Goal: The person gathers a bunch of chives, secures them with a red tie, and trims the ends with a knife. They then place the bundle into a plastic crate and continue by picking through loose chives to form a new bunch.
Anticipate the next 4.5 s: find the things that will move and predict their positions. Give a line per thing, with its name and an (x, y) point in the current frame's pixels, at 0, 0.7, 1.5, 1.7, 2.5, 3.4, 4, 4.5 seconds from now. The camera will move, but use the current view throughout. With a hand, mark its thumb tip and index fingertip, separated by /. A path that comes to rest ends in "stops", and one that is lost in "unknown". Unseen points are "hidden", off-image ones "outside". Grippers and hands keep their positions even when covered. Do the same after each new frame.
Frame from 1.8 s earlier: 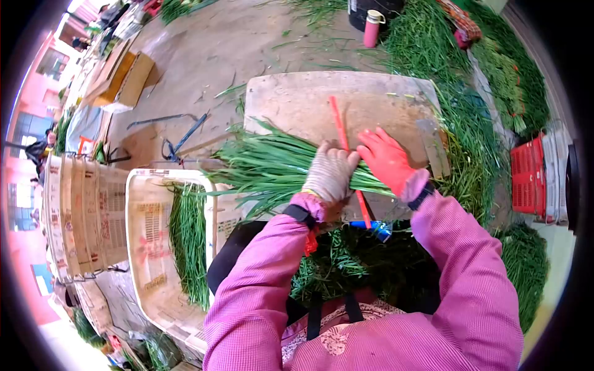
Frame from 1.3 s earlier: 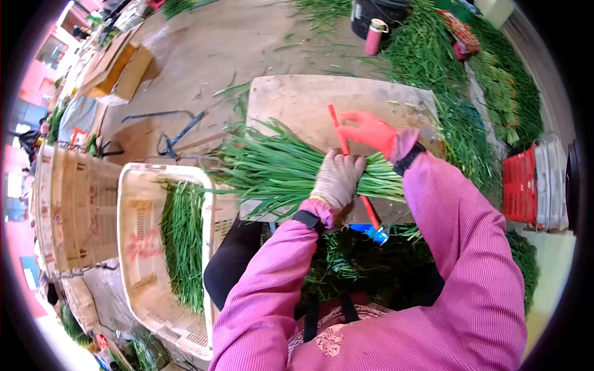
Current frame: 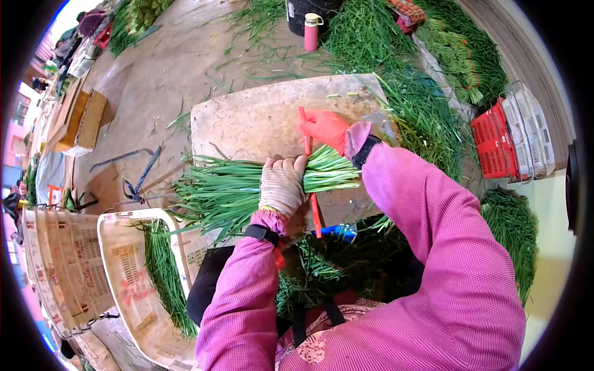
trimmed bunch of chives: (260, 184) (246, 174) stops
red tie strip: (310, 162) (307, 137) stops
cream plastic crate of chives: (156, 283) (156, 283) (163, 296) (165, 290) (161, 274) (169, 276) (172, 273) (174, 268)
loose bunch of long chives: hidden hidden (180, 289) (180, 289) (169, 258) (170, 253) (172, 247) (170, 245)
left hand: (308, 184)/(302, 155) (250, 226)/(224, 186) (182, 327)/(168, 319) (184, 299)/(167, 292) (167, 255)/(145, 248) (172, 258)/(158, 253) (169, 250)/(162, 251) (169, 254)/(162, 254)
right hand: (300, 122)/(301, 120) (314, 162)/(309, 136) (166, 264)/(162, 249) (169, 263)/(170, 254) (166, 261)/(163, 256) stops

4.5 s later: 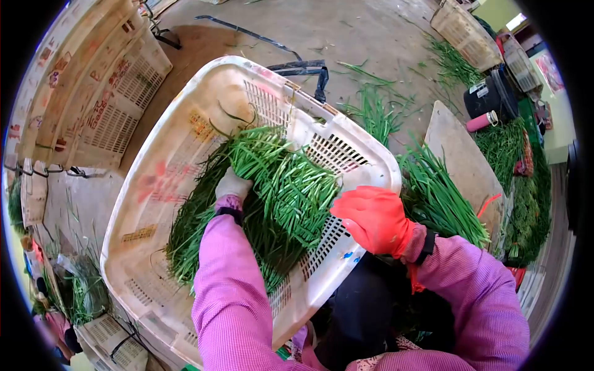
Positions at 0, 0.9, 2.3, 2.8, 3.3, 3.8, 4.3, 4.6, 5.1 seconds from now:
cream plastic crate of chives: (249, 204) (235, 226) stops
loose bunch of long chives: (247, 169) (232, 202) (242, 240) (218, 264) (217, 300) (179, 326) (504, 281) (506, 279) (473, 278)
left hand: (250, 181)/(234, 171) (242, 222)/(219, 206) (255, 235)/(280, 233) (231, 268)/(259, 264) (216, 324)/(248, 313) (213, 368)/(215, 347) (450, 366)/(460, 336) (481, 338)/(490, 309) (464, 330)/(471, 306)
right hand: (348, 218)/(341, 208) (303, 170)/(301, 147) (284, 253)/(305, 229) (252, 308)/(265, 299) (242, 310)/(271, 296) outside/(224, 369) outside/(469, 351) (489, 335)/(488, 315) (468, 310)/(463, 295)

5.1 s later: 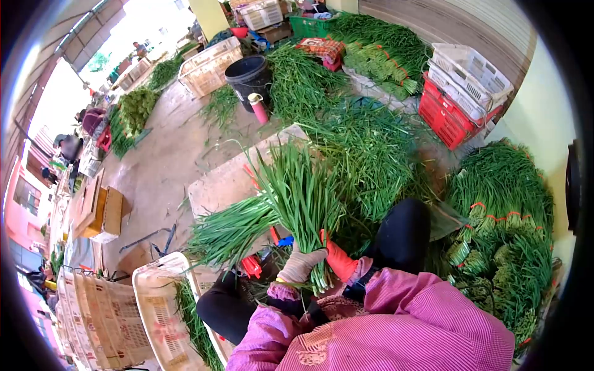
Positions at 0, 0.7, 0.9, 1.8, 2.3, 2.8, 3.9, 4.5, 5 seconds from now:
loose bunch of long chives: (302, 211) (292, 219) (278, 224) (299, 242) (317, 235) (325, 228) (293, 220) (281, 124) (295, 150)
left hand: (325, 249)/(314, 229) (295, 272)/(282, 244) (269, 280)/(249, 250) (265, 270)/(259, 237) (277, 266)/(272, 231) (285, 267)/(273, 228) (303, 281)/(307, 257) (319, 191)/(309, 165) (307, 178)/(308, 160)
right hand: (319, 233)/(308, 229) (296, 267)/(289, 266) (334, 215)/(325, 217) (337, 181)/(331, 202) (349, 166)/(347, 187) (373, 130)/(370, 154) (298, 236)/(281, 227) (292, 172)/(290, 135) (283, 153)/(283, 142)

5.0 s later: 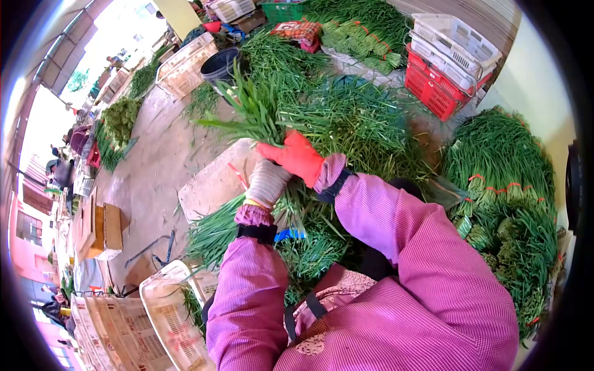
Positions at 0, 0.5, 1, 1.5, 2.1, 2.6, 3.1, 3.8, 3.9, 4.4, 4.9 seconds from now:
loose bunch of long chives: (274, 144) (282, 162) (314, 287) (291, 269) (284, 293) (288, 290) (287, 292) (286, 294) (282, 297) (276, 304) (279, 306)
left hand: (291, 170)/(291, 151) (275, 240)/(286, 233) (306, 268)/(332, 271) (304, 298)/(308, 280) (292, 328)/(296, 315) (293, 325)/(291, 309) (284, 329)/(277, 312) (281, 331)/(264, 312) (274, 332)/(257, 314) (254, 332)/(247, 315) (251, 331)/(248, 315)
right hand: (259, 150)/(260, 138) (279, 159)/(267, 145) (307, 305)/(293, 300) (354, 247)/(352, 213) (327, 243)/(333, 226) (304, 252)/(316, 232) (340, 185)/(338, 187) (321, 220)/(329, 215) (338, 198)/(345, 199) (349, 205)/(359, 184) (317, 252)/(316, 248)

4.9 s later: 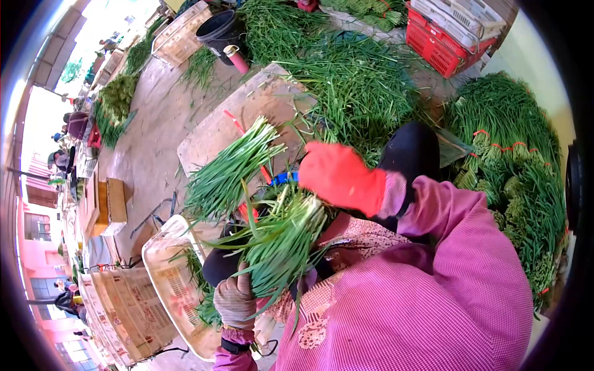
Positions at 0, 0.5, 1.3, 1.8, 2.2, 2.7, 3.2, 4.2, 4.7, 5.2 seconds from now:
loose bunch of long chives: (276, 250) (271, 250) (267, 254) (268, 255) (266, 257) (258, 258) (267, 260) (244, 280) (226, 289) (203, 285)
left hand: (247, 279)/(242, 260) (240, 276)/(240, 259) (237, 281)/(236, 267) (238, 279)/(240, 264) (234, 278)/(234, 264) (220, 286)/(217, 274) (223, 281)/(228, 271) (224, 284)/(231, 267) (213, 303)/(201, 288) (186, 308)/(181, 299)
right hand: (312, 182)/(312, 177) (295, 227)/(297, 203) (287, 205)/(304, 186) (286, 238)/(280, 217) (294, 215)/(290, 217) (347, 117)/(346, 130) (283, 212)/(302, 209) (295, 197)/(293, 192) (336, 124)/(326, 104) (323, 143)/(317, 132)

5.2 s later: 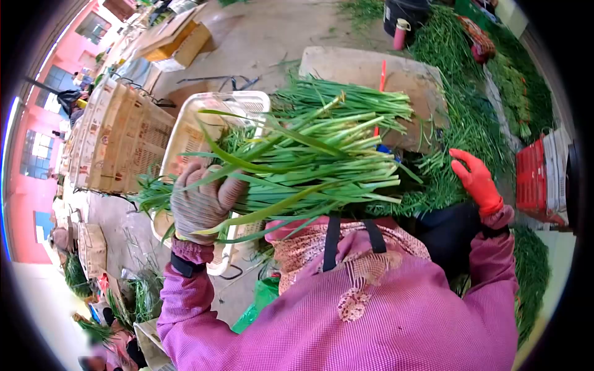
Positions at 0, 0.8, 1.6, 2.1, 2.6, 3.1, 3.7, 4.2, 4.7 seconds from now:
loose bunch of long chives: (283, 174) (293, 177) (289, 190) (295, 197) (317, 188) (328, 180) (347, 189) (350, 198) (324, 183)
left hand: (233, 181)/(243, 169) (238, 179)/(253, 164) (239, 197)/(254, 180) (243, 205)/(261, 190) (259, 197)/(274, 187) (270, 186)/(279, 173) (287, 179)/(300, 165) (301, 180)/(302, 171) (269, 172)/(263, 157)
right hand: (455, 162)/(454, 151) (391, 228)/(387, 217) (386, 218)/(382, 210) (394, 195)/(377, 178) (401, 190)/(389, 171) (418, 199)/(395, 182) (447, 148)/(414, 158) (424, 159)/(407, 163) (463, 171)/(443, 183)

